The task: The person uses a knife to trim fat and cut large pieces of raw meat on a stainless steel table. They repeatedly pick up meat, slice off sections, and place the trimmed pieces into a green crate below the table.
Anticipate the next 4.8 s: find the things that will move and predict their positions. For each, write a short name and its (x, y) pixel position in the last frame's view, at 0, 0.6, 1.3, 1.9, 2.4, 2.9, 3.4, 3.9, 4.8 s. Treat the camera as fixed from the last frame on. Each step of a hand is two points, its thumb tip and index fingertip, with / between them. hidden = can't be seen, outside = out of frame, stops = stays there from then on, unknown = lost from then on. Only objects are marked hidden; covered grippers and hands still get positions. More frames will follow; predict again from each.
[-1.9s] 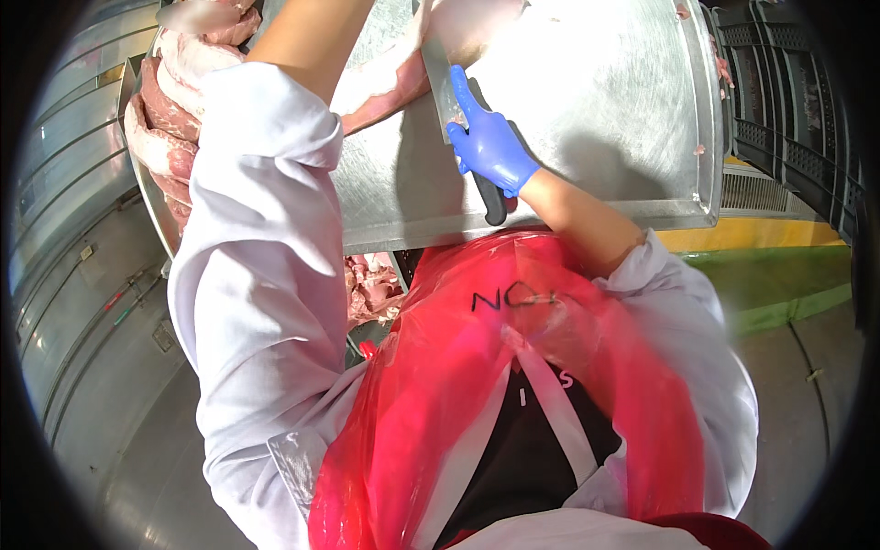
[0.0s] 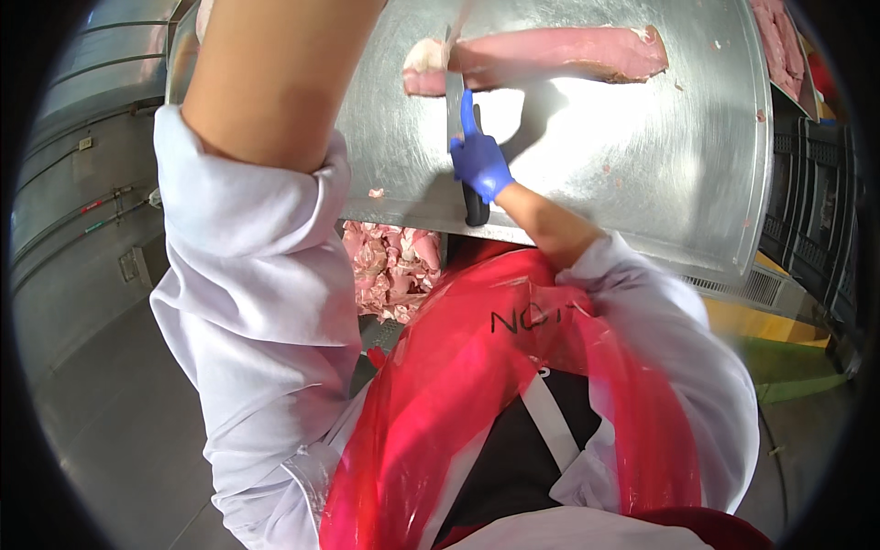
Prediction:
large black-handled knife: (459, 124) (432, 138) (443, 167) (685, 259) (638, 220) (626, 202) (716, 220) (748, 317) (710, 208)
long fatty strip of meat: (459, 21) (403, 23) outside (680, 124) (669, 133) (683, 134) (683, 134) (713, 130) (664, 150)
right hand: (458, 120)/(462, 87) (425, 130)/(431, 93) (431, 161)/(442, 92) (700, 281)/(687, 242) (656, 238)/(640, 198) (651, 219)/(624, 181) (711, 252)/(730, 209) (731, 331)/(760, 316) (715, 243)/(718, 206)

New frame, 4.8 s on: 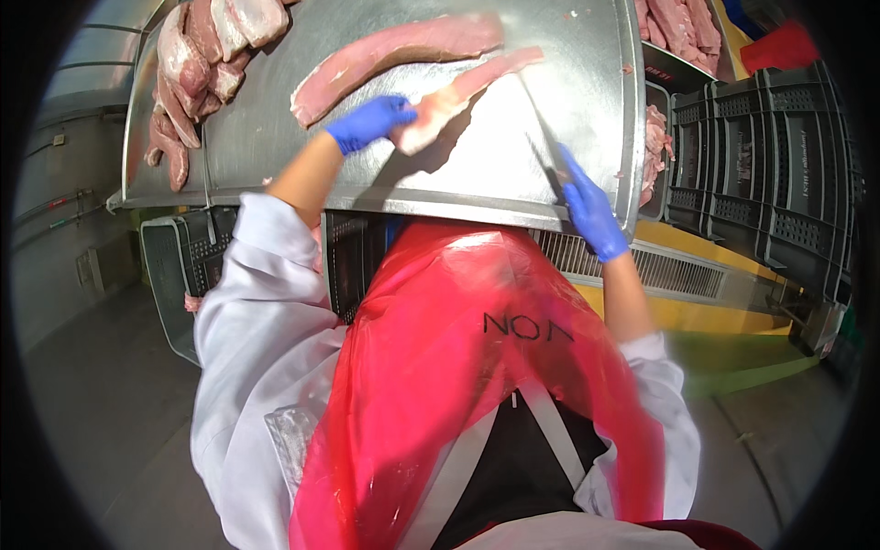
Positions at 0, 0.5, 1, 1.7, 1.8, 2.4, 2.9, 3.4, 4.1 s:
large black-handled knife: (554, 151) (497, 160) (483, 142) (532, 142) (530, 134) (541, 127) (643, 222) (654, 240) (437, 18)
long fatty strip of meat: (461, 94) (463, 103) (466, 92) (418, 120) (427, 128) (356, 159) (672, 82) (539, 149) hidden
left hand: (419, 110)/(421, 115) (431, 174)/(423, 167) (454, 144)/(449, 139) (385, 152)/(384, 149) (399, 167)/(399, 163) (337, 181)/(338, 168) (605, 56)/(604, 31) (499, 147)/(499, 136) (268, 230)/(253, 219)
right hand: (566, 185)/(565, 150) (529, 191)/(516, 161) (512, 177)/(505, 145) (540, 165)/(536, 134) (538, 155)/(536, 124) (550, 137)/(543, 131) (652, 251)/(632, 237) (638, 265)/(641, 251) (437, 39)/(440, 41)

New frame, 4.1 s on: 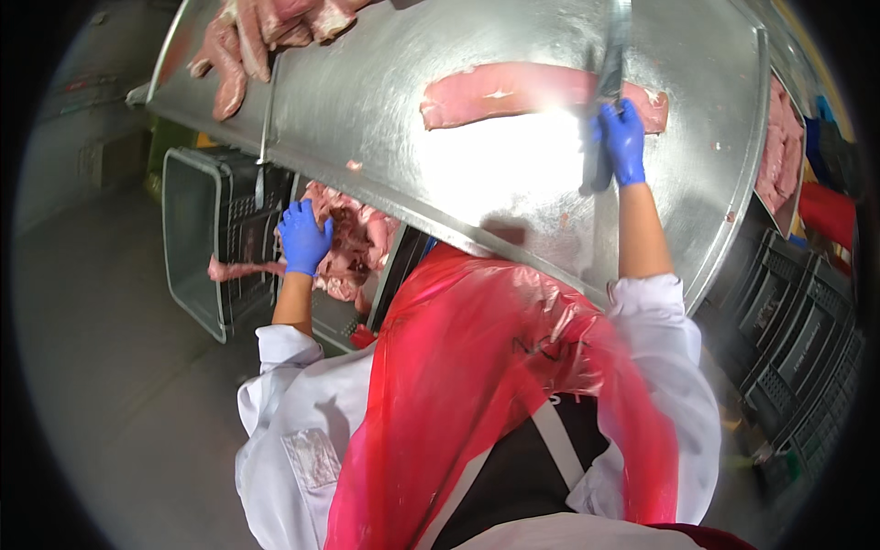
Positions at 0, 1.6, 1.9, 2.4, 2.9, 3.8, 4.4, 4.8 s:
large black-handled knife: (612, 82) (621, 171) (679, 217) (624, 110) (613, 171) (583, 167) (515, 181) (485, 181)
long lean pork loin: (543, 89) (551, 138) (561, 145) (553, 135) (551, 139) (543, 143) (513, 134) (513, 136)
long thin strip of meat: hidden hidden hidden hidden hidden (668, 100) (522, 80) (348, 150)
left hand: (331, 220)/(314, 201) (567, 98)/(560, 95) (617, 97)/(600, 78) (611, 86)/(603, 88) (623, 84)/(613, 84) (681, 78)/(682, 79) outside unknown
right hand: (603, 105)/(602, 106) (625, 185)/(638, 157) (666, 240)/(689, 212) (622, 130)/(638, 104) (620, 159)/(628, 128) (582, 165)/(597, 140) (521, 203)/(531, 155) (494, 192)/(491, 147)

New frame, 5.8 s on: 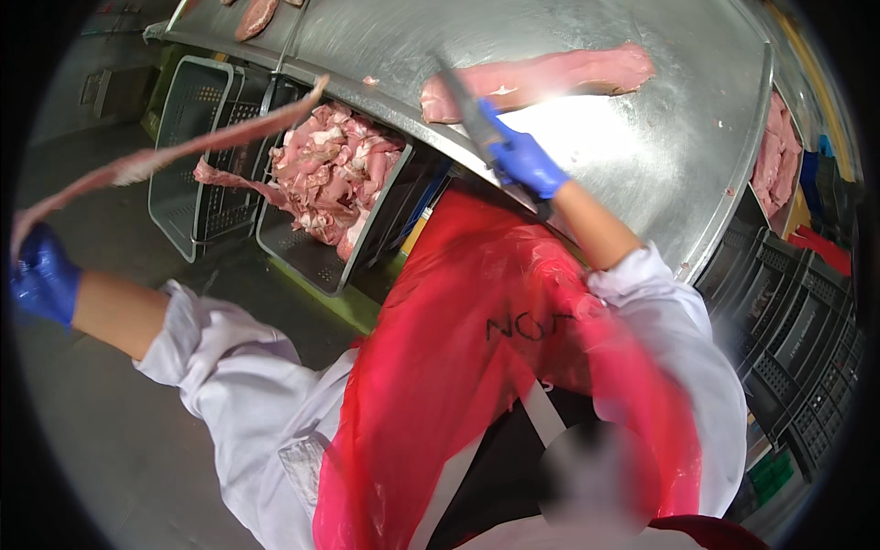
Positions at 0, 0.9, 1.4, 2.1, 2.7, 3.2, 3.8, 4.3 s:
large black-handled knife: (484, 133) (615, 221) (674, 273) (690, 260) (657, 193) (660, 200) (672, 214) (686, 284)
half of a lean pork loin: hidden (502, 32) (599, 95) (808, 165) hidden hidden hidden hidden
pork loin with white fat cap: outside outside outside outside outside outside (607, 59) (656, 100)
left hand: (56, 212)/(61, 204) (516, 12)/(522, 9) (676, 97)/(676, 54) (829, 161)/(817, 153) outside outside (618, 99)/(609, 78) (678, 114)/(672, 98)
right hand: (493, 139)/(491, 99) (602, 249)/(635, 220) (657, 293)/(686, 276) (678, 281)/(703, 266) (645, 205)/(670, 192) (648, 212)/(670, 206) (664, 220)/(685, 218) (677, 288)/(694, 290)

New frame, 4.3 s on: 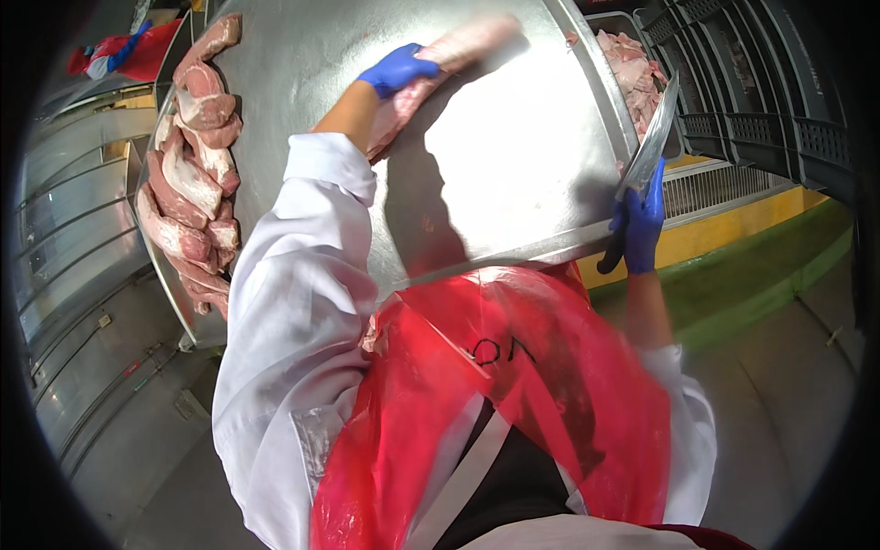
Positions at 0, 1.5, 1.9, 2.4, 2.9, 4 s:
large black-handled knife: (639, 172) outside (434, 7) (440, 35) (445, 81) (640, 241)
pork loin with white fat cap: (429, 76) (418, 107) (418, 107) (418, 107) (418, 107) (422, 139)
left hand: (442, 69)/(434, 52) (405, 32)/(392, 6) (403, 31)/(391, 4) (399, 29)/(386, 4) (400, 67)/(389, 38) (412, 145)/(421, 131)
right hand: (630, 192)/(656, 162) (432, 4)/outside (427, 2)/outside (427, 35)/(429, 5) (443, 86)/(440, 50) (632, 283)/(658, 235)

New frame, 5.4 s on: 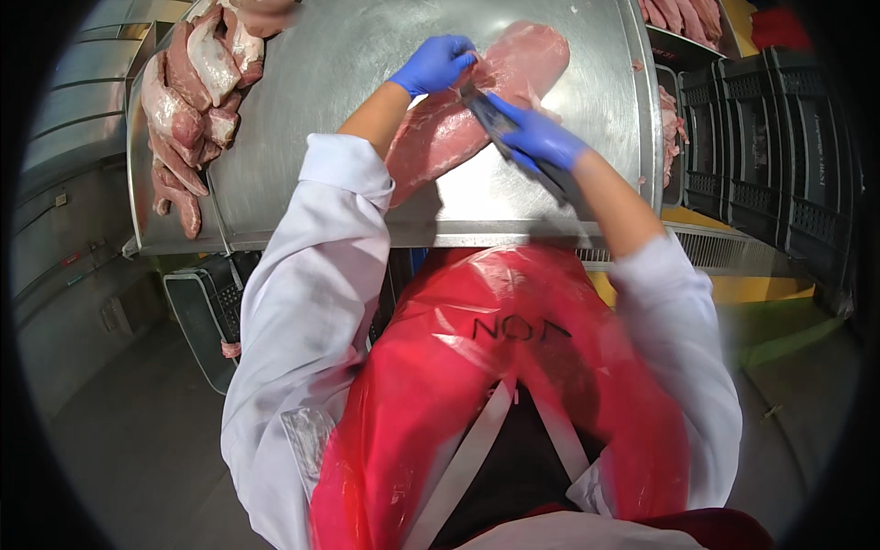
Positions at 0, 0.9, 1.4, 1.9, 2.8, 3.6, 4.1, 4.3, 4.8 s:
large black-handled knife: (512, 137) (459, 132) (424, 137) (416, 216) (546, 70) (520, 91) (561, 89) (495, 68) (525, 132)
pork loin with white fat cap: (470, 110) (470, 110) (470, 110) (470, 110) (470, 110) (448, 109) (459, 105) stops
ragged meat trimming: hidden hidden (389, 135) (326, 148) (268, 311) hidden hidden hidden hidden
left hand: (473, 59)/(471, 60) (391, 119)/(399, 101) (393, 109)/(396, 106) (312, 118)/(313, 111) (252, 305)/(243, 288) (426, 149)/(413, 122) (469, 51)/(454, 60) (463, 48)/(456, 58) (444, 39)/(442, 45)
right hand: (503, 132)/(490, 97) (457, 143)/(463, 100) (421, 154)/(419, 113) (416, 220)/(404, 176) (533, 75)/(536, 44) (527, 107)/(524, 71) (552, 91)/(563, 54) (501, 80)/(497, 45) (526, 132)/(502, 92)

